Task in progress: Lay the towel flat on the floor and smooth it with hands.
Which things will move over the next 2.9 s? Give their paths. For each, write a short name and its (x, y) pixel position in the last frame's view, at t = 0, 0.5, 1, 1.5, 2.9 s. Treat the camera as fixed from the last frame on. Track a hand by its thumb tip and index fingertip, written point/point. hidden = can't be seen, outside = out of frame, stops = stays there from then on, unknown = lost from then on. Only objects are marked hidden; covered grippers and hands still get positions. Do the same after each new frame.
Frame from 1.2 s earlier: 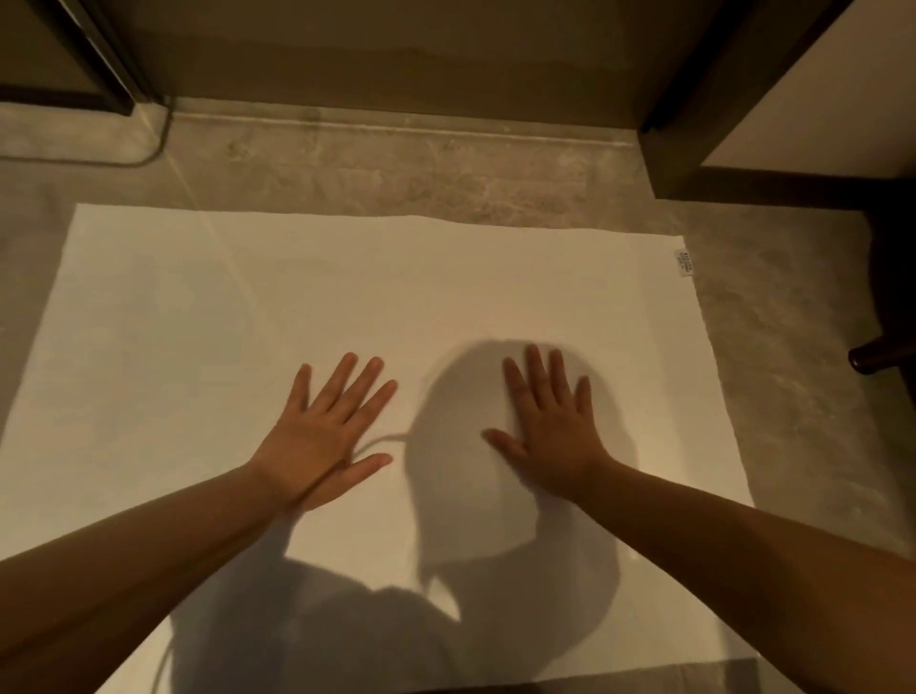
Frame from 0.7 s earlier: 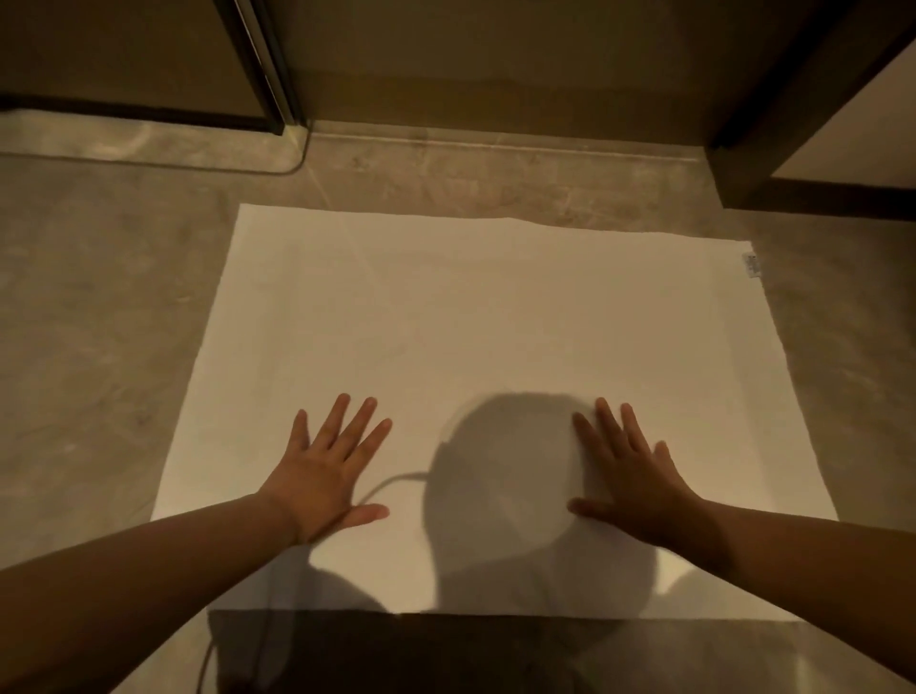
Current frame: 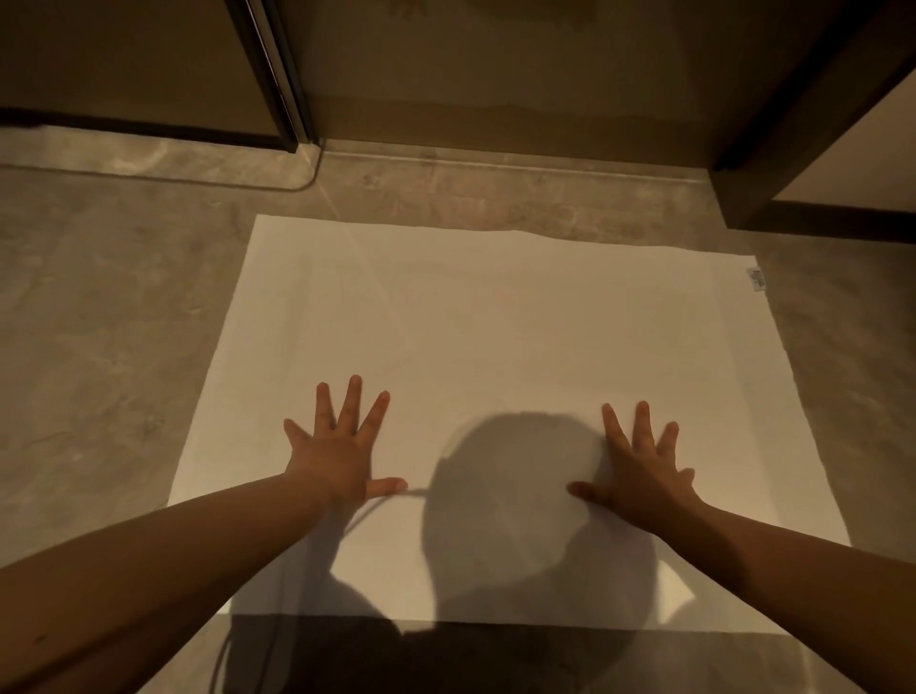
white towel: (504, 389) (522, 372) (528, 359) stops
left hand: (406, 483)/(381, 393) (423, 456)/(400, 371) (433, 443)/(410, 358) (439, 437)/(414, 354) (462, 451)/(463, 376)
right hand: (564, 486)/(607, 405) (580, 463)/(619, 387) (587, 450)/(624, 376) (591, 443)/(628, 368) (534, 443)/(551, 368)

